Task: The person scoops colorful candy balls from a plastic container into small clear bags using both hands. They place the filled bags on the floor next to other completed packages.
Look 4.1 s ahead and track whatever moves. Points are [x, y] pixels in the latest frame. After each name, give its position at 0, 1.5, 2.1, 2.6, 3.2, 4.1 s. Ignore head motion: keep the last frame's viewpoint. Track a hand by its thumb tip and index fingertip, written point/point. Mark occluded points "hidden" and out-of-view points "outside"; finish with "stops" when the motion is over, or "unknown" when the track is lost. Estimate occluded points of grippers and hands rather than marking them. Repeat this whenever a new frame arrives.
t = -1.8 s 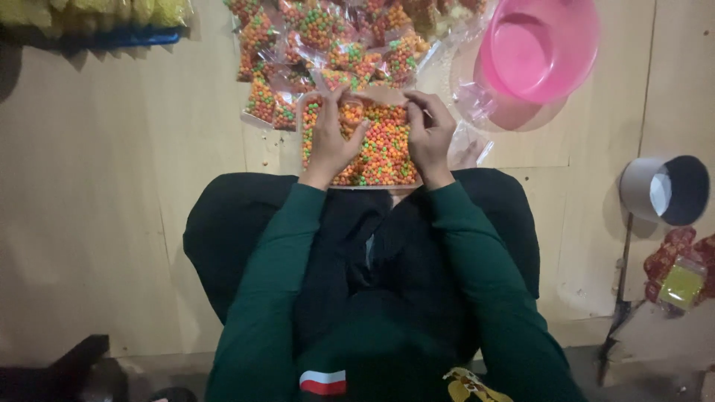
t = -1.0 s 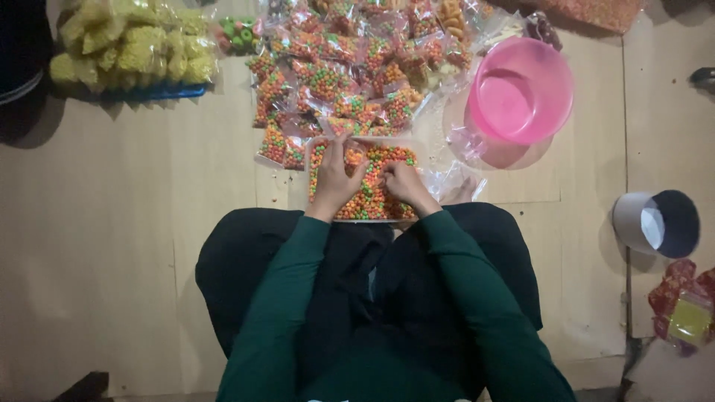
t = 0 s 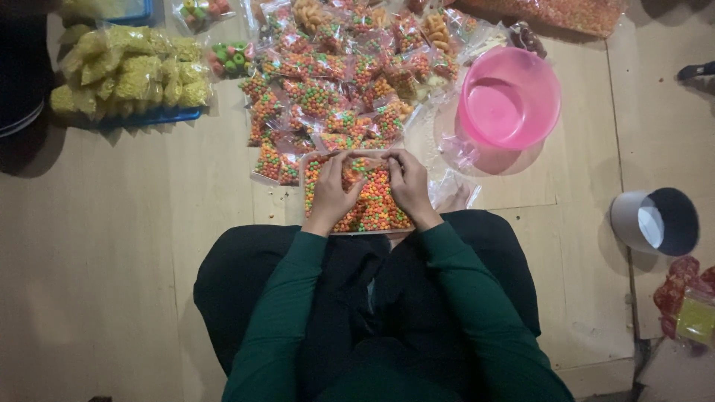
right hand: [392, 160]/[381, 157] [407, 154]/[396, 151] [375, 206]/[369, 204] [382, 167]/[378, 159] [378, 170]/[377, 165] [367, 193]/[356, 163]

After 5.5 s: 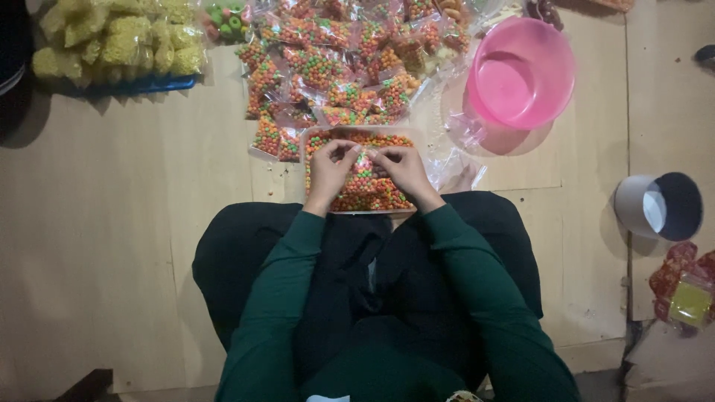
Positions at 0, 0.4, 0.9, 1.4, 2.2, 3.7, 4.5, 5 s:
small clear bag of colorful candy balls: [363, 168] [366, 176] [365, 179] [365, 178] [367, 169] [363, 152] [366, 167] [365, 167]
left hand: [363, 150]/[359, 146] [355, 157]/[356, 157] [356, 161]/[358, 161] [356, 157]/[359, 161] [353, 158]/[357, 158] [352, 146]/[356, 145] stops

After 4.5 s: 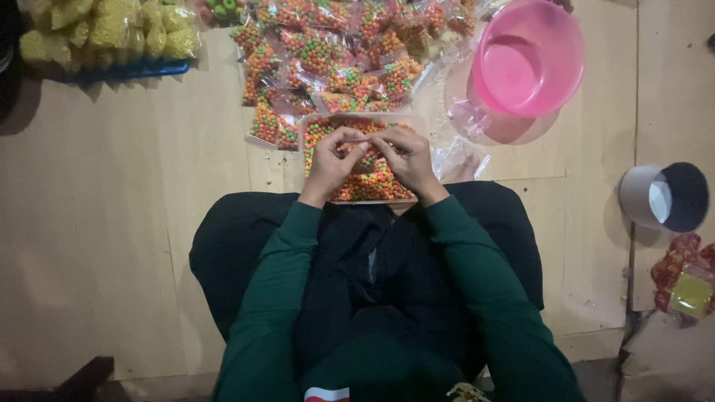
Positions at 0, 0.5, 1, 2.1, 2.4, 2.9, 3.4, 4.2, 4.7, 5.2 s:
small clear bag of colorful candy balls: [368, 154] [367, 155] [369, 157] [376, 141] [378, 138] [374, 144] [371, 156] [378, 132] [393, 84] [393, 84]
left hand: [368, 144]/[365, 136] [360, 136]/[360, 135] [364, 140]/[363, 138] [380, 160]/[368, 143] [376, 154]/[373, 142] [384, 166]/[379, 138] [363, 136]/[366, 136] [330, 119]/[330, 119] [340, 137]/[335, 130] [344, 159]/[341, 149]
right hand: [373, 138]/[367, 138] [374, 136]/[372, 133] [375, 138]/[373, 135] [389, 127]/[385, 128] [392, 120]/[389, 121] [388, 125]/[384, 125] [376, 135]/[374, 134] [391, 118]/[386, 114] [374, 140]/[372, 128] [386, 166]/[386, 153]

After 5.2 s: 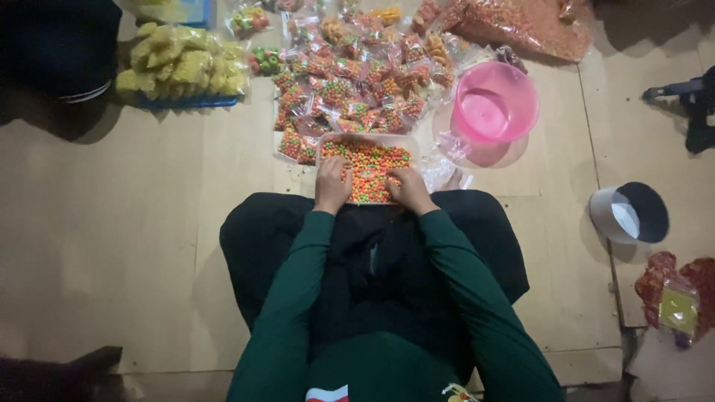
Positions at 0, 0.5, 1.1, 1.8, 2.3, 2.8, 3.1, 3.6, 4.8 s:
small empty clear bag: hidden hidden hidden hidden [433, 175] [432, 168] [432, 166] [373, 172] [362, 189]
left hand: [351, 172]/[350, 163] [353, 188]/[346, 172] [352, 190]/[346, 173] [353, 187]/[345, 171] [354, 189]/[347, 173] [353, 188]/[348, 172] [347, 181]/[349, 173] [356, 174]/[349, 165] [353, 177]/[354, 175]
right hand: [386, 183]/[386, 172] [385, 190]/[386, 180] [387, 190]/[389, 177] [386, 186]/[384, 173] [418, 196]/[419, 168] [433, 164]/[436, 155] [432, 154]/[433, 155] [388, 167]/[385, 161] [370, 193]/[366, 183]

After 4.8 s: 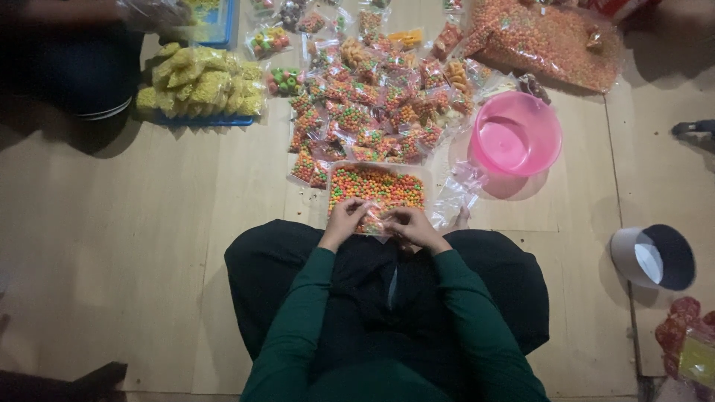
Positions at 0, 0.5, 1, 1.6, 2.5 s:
left hand: [367, 207]/[368, 204] [368, 206]/[368, 205] [363, 202]/[364, 201] [358, 201]/[361, 199] [385, 213]/[383, 207]
right hand: [383, 226]/[380, 215] [384, 218]/[384, 206] [384, 221]/[384, 213] [388, 214]/[389, 209] [387, 209]/[386, 204]

